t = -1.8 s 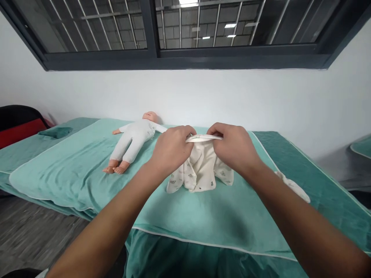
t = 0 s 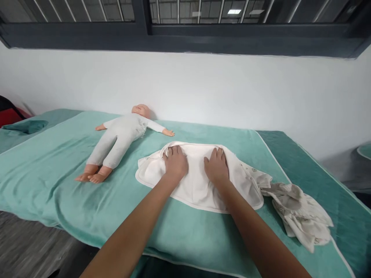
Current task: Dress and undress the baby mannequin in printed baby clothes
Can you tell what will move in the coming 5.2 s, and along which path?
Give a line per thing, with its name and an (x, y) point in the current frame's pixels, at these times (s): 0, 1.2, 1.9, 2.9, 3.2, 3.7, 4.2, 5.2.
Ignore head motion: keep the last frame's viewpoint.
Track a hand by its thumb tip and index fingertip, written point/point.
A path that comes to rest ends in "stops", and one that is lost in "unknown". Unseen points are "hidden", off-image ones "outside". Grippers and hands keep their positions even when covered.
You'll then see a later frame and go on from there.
white printed baby shirt: (198, 175) (198, 164) (199, 166) (201, 164) (201, 165) stops
left hand: (182, 154)/(179, 147) (190, 164)/(190, 162) (175, 174)/(173, 181) (146, 147)/(140, 137) (142, 145)/(140, 138) (148, 149)/(150, 151) (148, 160)/(146, 155) (139, 165)/(139, 158)
right hand: (208, 156)/(214, 148) (200, 160)/(202, 153) (219, 181)/(225, 190) (179, 153)/(182, 146) (176, 152)/(181, 144) (176, 149)/(179, 143) (177, 150)/(182, 143) (169, 177)/(169, 166)

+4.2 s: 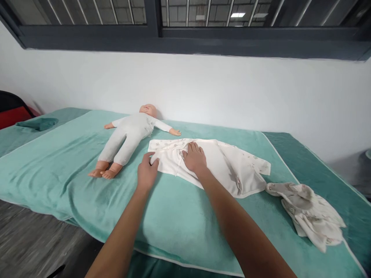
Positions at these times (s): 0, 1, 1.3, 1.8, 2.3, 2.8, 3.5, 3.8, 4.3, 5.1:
left hand: (157, 158)/(154, 153) (148, 163)/(148, 156) (155, 161)/(156, 156) (170, 151)/(176, 146) (170, 141)/(170, 143) (189, 151)/(188, 143) (190, 151)/(191, 145) (191, 149)/(191, 143) (184, 168)/(185, 159) (174, 188)/(178, 174)
right hand: (184, 150)/(189, 143) (178, 175)/(177, 165) (235, 152)/(237, 146) (226, 156)/(225, 150) (227, 155)/(226, 150) (226, 155)/(226, 149) (223, 158)/(222, 149) (222, 158)/(221, 150) (228, 169)/(233, 158) (239, 196)/(243, 182)

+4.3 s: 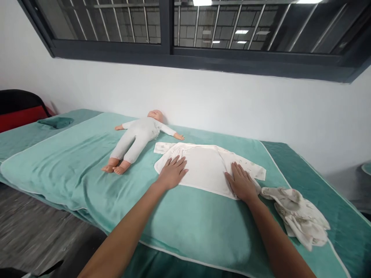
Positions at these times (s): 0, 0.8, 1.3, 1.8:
left hand: (187, 170)/(187, 162) (177, 186)/(181, 174) (172, 195)/(176, 180) (167, 204)/(172, 189)
right hand: (227, 173)/(231, 163) (235, 197)/(240, 186) (239, 214)/(242, 198) (241, 229)/(243, 211)

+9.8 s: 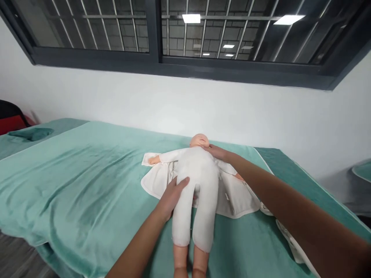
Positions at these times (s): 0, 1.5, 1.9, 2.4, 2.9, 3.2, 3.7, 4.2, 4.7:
white printed baby shirt: (200, 181) (191, 183) (191, 183) (200, 180) (207, 177) (206, 180) (201, 176) (205, 179) (209, 177)
baby mannequin in white bodysuit: (197, 174) (207, 178) (208, 177) (206, 174) (197, 171) (192, 172) (191, 171) (194, 172) (188, 174)
left hand: (189, 178)/(189, 177) (166, 153)/(165, 157) (178, 150)/(178, 153) (179, 155)/(177, 160) (189, 141)/(188, 146) (201, 149)/(193, 152) (188, 178)/(187, 188) (212, 153)/(211, 148) (220, 162)/(224, 161)
right hand: (199, 145)/(199, 146) (171, 161)/(177, 160) (177, 159)/(179, 160) (223, 155)/(221, 156) (215, 160)/(216, 162) (210, 163)/(209, 163) (210, 162)/(209, 163) (237, 160)/(238, 158) (252, 159)/(250, 159)

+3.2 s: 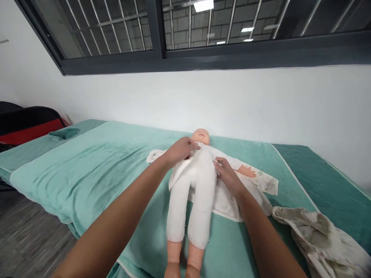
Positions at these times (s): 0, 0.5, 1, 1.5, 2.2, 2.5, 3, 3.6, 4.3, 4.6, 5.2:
white printed baby shirt: (209, 179) (204, 174) (208, 177) (211, 176) (213, 176) (214, 172) (203, 169) (195, 167) (199, 168) stops
baby mannequin in white bodysuit: (195, 170) (195, 168) (197, 170) (193, 172) (188, 170) (190, 171) (195, 174) stops
left hand: (202, 146)/(194, 149) (187, 176)/(186, 185) (216, 150)/(216, 145) (228, 161)/(233, 159) (216, 159)/(221, 157) (223, 158)/(224, 152) (202, 141)/(203, 141) (164, 183)/(166, 190) (149, 157)/(153, 152) (146, 160)/(151, 153) (146, 160)/(152, 155)
right hand: (213, 161)/(214, 160) (214, 159)/(215, 161) (248, 158)/(249, 157) (266, 157)/(264, 157) (272, 153)/(265, 162) (246, 153)/(237, 155) (209, 171)/(201, 164) (209, 172)/(213, 187) (241, 173)/(244, 168) (203, 185)/(207, 175) (216, 185)/(216, 189)

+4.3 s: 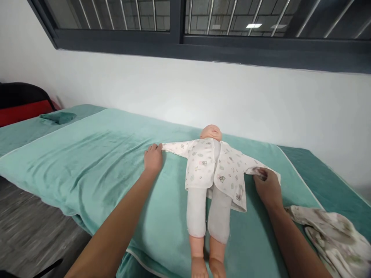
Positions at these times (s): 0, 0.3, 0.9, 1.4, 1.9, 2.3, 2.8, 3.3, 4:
left hand: (159, 151)/(162, 146) (155, 153)/(160, 147) (157, 154)/(163, 149) (188, 189)/(190, 178) (190, 186)/(193, 183) (186, 189)/(188, 186) (185, 188)/(184, 187) (188, 189)/(188, 183) (181, 192)/(186, 189)
right hand: (255, 173)/(256, 168) (225, 184)/(229, 174) (241, 185)/(238, 188) (247, 182)/(245, 185) (244, 211)/(244, 190) (237, 202)/(238, 194) (237, 202)/(236, 194) (233, 205)/(238, 189) (228, 159)/(224, 158)

